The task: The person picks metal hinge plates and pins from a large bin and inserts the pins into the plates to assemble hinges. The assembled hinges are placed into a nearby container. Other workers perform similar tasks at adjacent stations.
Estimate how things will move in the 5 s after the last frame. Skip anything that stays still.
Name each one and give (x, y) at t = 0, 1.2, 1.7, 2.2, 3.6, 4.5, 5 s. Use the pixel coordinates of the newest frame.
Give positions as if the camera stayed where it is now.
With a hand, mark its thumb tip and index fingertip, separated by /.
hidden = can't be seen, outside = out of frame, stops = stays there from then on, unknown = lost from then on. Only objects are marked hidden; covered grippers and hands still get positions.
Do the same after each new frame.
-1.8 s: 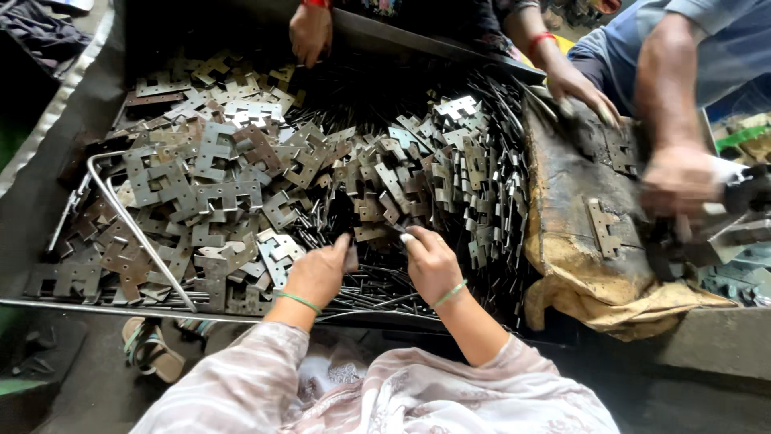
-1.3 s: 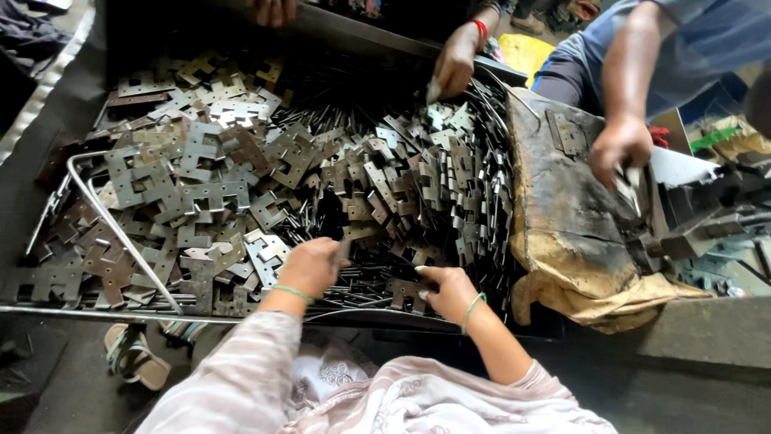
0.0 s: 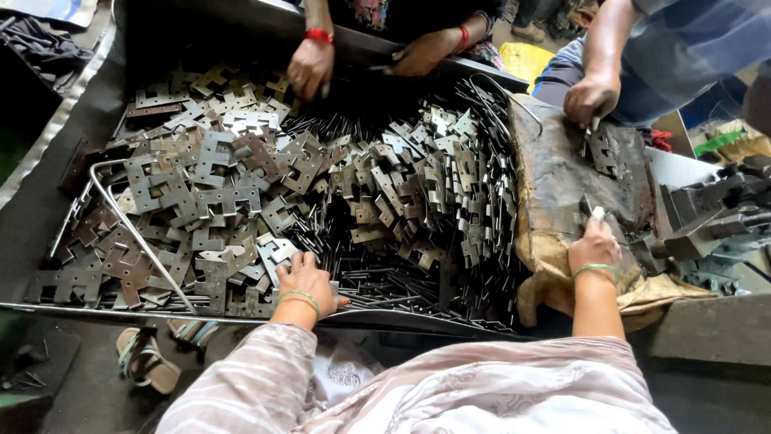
steel hinge plate: hidden (342, 270) (336, 301) (363, 272) (587, 226) hidden hidden
steel hinge plate: hidden (424, 258) (401, 290) (373, 276) (599, 227) hidden hidden
steel hinge plate: hidden hidden hidden hidden (345, 255) (345, 286) (557, 207)
steel hinge plate: hidden hidden hidden hidden (393, 227) (363, 273) (565, 207)
left hand: (347, 304)/(323, 286) (339, 265)/(341, 258) (330, 267)/(346, 262) (372, 278)/(379, 272) (339, 257)/(339, 257) (329, 258)/(349, 253) (302, 271)/(299, 265)
right hand: (590, 230)/(598, 213) (455, 273)/(450, 261) (413, 289)/(402, 274) (390, 296)/(378, 270) (408, 233)/(409, 222) (380, 294)/(379, 264) (552, 232)/(557, 212)

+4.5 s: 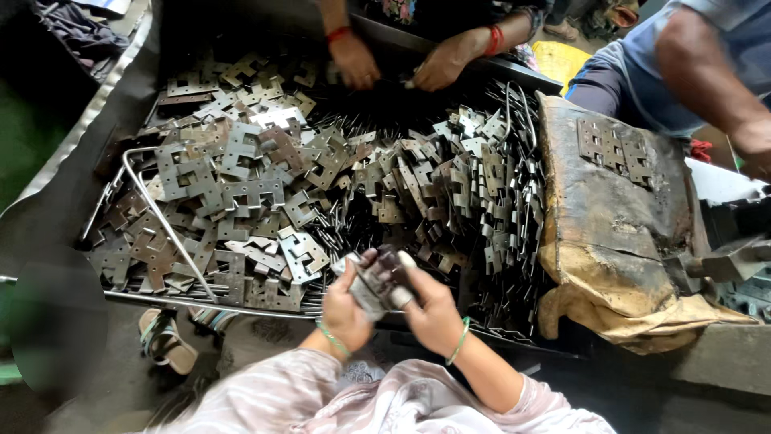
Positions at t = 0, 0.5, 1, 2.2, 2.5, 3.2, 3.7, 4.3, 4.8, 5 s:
steel hinge plate: (365, 287) (583, 218) (624, 248) (624, 248) (624, 248) (624, 248) hidden hidden hidden hidden
steel hinge plate: (385, 275) (593, 219) (641, 250) (641, 250) (641, 250) (641, 250) hidden hidden hidden hidden
shiny steel hinge plate: hidden hidden (329, 253) (333, 255) (281, 252) (531, 247) (623, 231) (624, 244) hidden hidden
steel hinge plate: hidden hidden hidden (444, 255) (418, 264) (536, 251) (630, 234) (632, 246) hidden hidden
steel hinge plate: hidden hidden hidden hidden hidden hidden hidden (270, 225) (328, 255) (284, 230)
steel hinge plate: hidden hidden hidden hidden hidden hidden hidden hidden (407, 250) (440, 242)
left hand: (348, 257)/(368, 253) (318, 268)/(316, 262) (321, 241)/(321, 237) (317, 258)/(316, 257) (279, 225)/(294, 227) (332, 253)/(305, 232) (325, 283)/(314, 244) (298, 217)/(301, 207) (319, 263)/(318, 264) (305, 234)/(303, 234)
right hand: (397, 296)/(397, 266) (575, 243)/(581, 223) (465, 229)/(473, 211) (460, 273)/(459, 254) (429, 268)/(424, 243) (539, 248)/(533, 223) (620, 236)/(624, 228) (379, 227)/(375, 208) (427, 249)/(422, 236) (451, 224)/(445, 212)

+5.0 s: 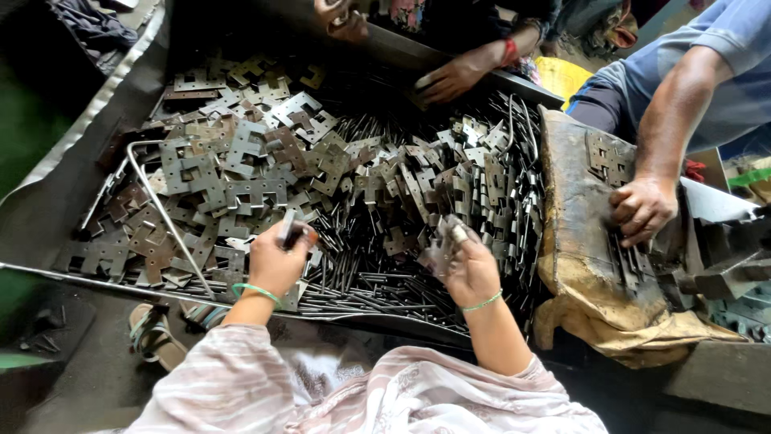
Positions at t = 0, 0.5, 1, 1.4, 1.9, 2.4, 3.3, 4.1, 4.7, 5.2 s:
steel hinge plate: (289, 229) (354, 263) (606, 208) (586, 219) (586, 219) (586, 219) hidden hidden hidden hidden
steel hinge plate: (443, 247) (373, 278) (612, 211) (596, 220) (596, 220) (596, 220) hidden hidden hidden hidden
steel hinge plate: hidden hidden (294, 245) (281, 229) (301, 250) (319, 268) (590, 226) hidden hidden hidden
steel hinge plate: hidden hidden hidden hidden (397, 248) (402, 258) (595, 231) hidden hidden hidden
steel hinge plate: hidden hidden hidden hidden hidden hidden hidden (249, 215) (264, 239) (274, 255)
left hand: (307, 234)/(304, 234) (364, 260)/(370, 258) (299, 285)/(299, 278) (277, 208)/(285, 201) (331, 290)/(332, 284) (321, 245)/(335, 242) (279, 286)/(279, 252) (260, 229)/(253, 186) (320, 272)/(313, 265) (272, 235)/(287, 227)
right hand: (452, 231)/(447, 219) (382, 292)/(370, 252) (610, 215)/(606, 199) (417, 245)/(436, 235) (417, 252)/(423, 246) (413, 284)/(410, 257) (579, 240)/(600, 220) (409, 253)/(398, 230) (407, 244)/(399, 224) (413, 246)/(413, 221)

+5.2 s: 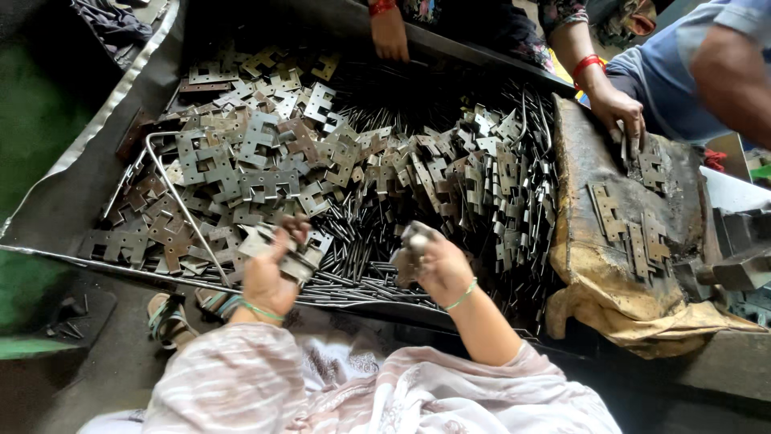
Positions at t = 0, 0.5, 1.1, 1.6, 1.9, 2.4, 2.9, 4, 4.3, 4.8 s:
steel hinge plate: (282, 251) (371, 249) (638, 225) (603, 217) hidden hidden hidden hidden hidden hidden
steel hinge plate: (412, 251) (383, 255) (643, 230) (613, 221) hidden hidden hidden hidden hidden hidden
shiny steel hinge plate: hidden hidden (308, 246) (293, 248) (273, 214) (368, 267) (305, 245) (617, 239) (617, 239) hidden
steel hinge plate: hidden hidden hidden hidden (421, 249) (445, 270) (425, 268) (629, 245) (629, 245) hidden
steel hinge plate: hidden hidden hidden hidden hidden hidden hidden (315, 269) (306, 276) (278, 218)
left hand: (280, 231)/(294, 223) (364, 265)/(359, 259) (284, 273)/(273, 252) (250, 223)/(259, 227) (304, 222)/(300, 216) (356, 261)/(356, 260) (301, 218)/(318, 216) (306, 293)/(318, 245) (316, 284)/(311, 253) (307, 243)/(309, 201)
right hand: (419, 242)/(420, 216) (393, 283)/(384, 241) (633, 233)/(631, 213) (434, 266)/(427, 254) (447, 278)/(434, 259) (457, 277)/(445, 256) (428, 265)/(433, 224) (530, 249)/(531, 231) (487, 264)/(483, 250) (436, 292)/(429, 277)

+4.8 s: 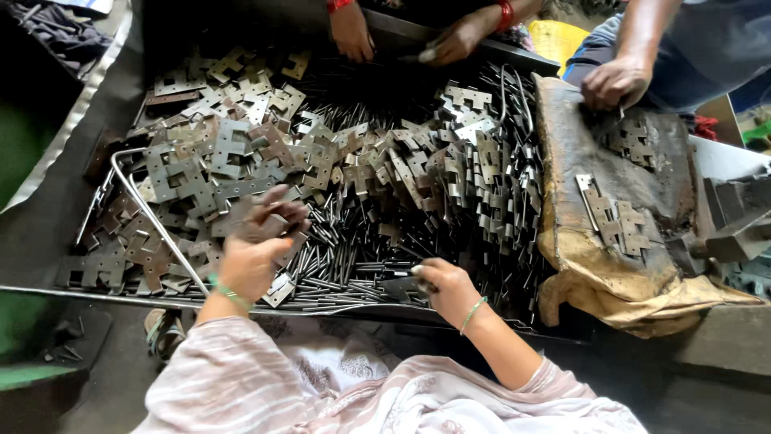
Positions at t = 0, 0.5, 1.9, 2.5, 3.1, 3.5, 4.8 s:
steel hinge plate: (255, 219) (363, 281) (669, 212) (631, 211) (631, 211) (631, 211) hidden
steel hinge plate: (404, 287) (439, 271) (673, 217) (639, 213) (639, 213) (639, 213) hidden
steel hinge plate: hidden hidden hidden (259, 228) (342, 266) (279, 246) (590, 195)
steel hinge plate: hidden (400, 259) (400, 259) (400, 259) (388, 265) (427, 249) (597, 199)
left hand: (289, 242)/(287, 199) (349, 278)/(352, 278) (259, 276)/(221, 250) (260, 230)/(262, 199) (331, 278)/(327, 275) (278, 246)/(278, 241) (250, 277)/(248, 266)
right hand: (424, 279)/(415, 265) (462, 269)/(461, 251) (648, 200)/(669, 180) (440, 254)/(427, 232) (418, 281)/(403, 269) (439, 242)/(439, 217) (584, 208)/(578, 189)

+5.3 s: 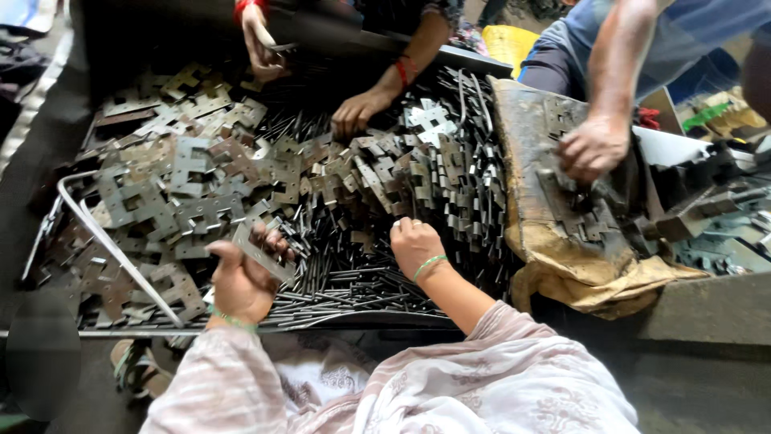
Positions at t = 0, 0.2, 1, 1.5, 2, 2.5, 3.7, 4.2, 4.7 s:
steel hinge plate: (265, 250) (317, 262) (330, 286) (257, 285) (382, 258) (584, 205) (584, 205) hidden hidden
steel hinge plate: hidden hidden (396, 280) (375, 261) (398, 275) (598, 210) (598, 210) hidden hidden
shiny steel hinge plate: hidden (238, 295) (238, 295) (238, 295) (238, 295) (281, 297) hidden (249, 265) (309, 285)
steel hinge plate: hidden hidden hidden hidden hidden hidden (417, 205) (428, 252) (335, 282)
left hand: (275, 238)/(281, 237) (328, 267)/(311, 262) (318, 290)/(321, 284) (270, 257)/(283, 247) (348, 281)/(329, 275) (257, 305)/(238, 278) (306, 309)/(299, 292) (267, 242)/(276, 238) (302, 239)/(337, 251)
right hand: (403, 240)/(401, 228) (402, 237)/(404, 232) (418, 270)/(417, 251) (381, 257)/(373, 234) (402, 270)/(386, 246) (524, 221)/(536, 189) (427, 238)/(420, 221) (446, 240)/(440, 219) (344, 291)/(324, 257)

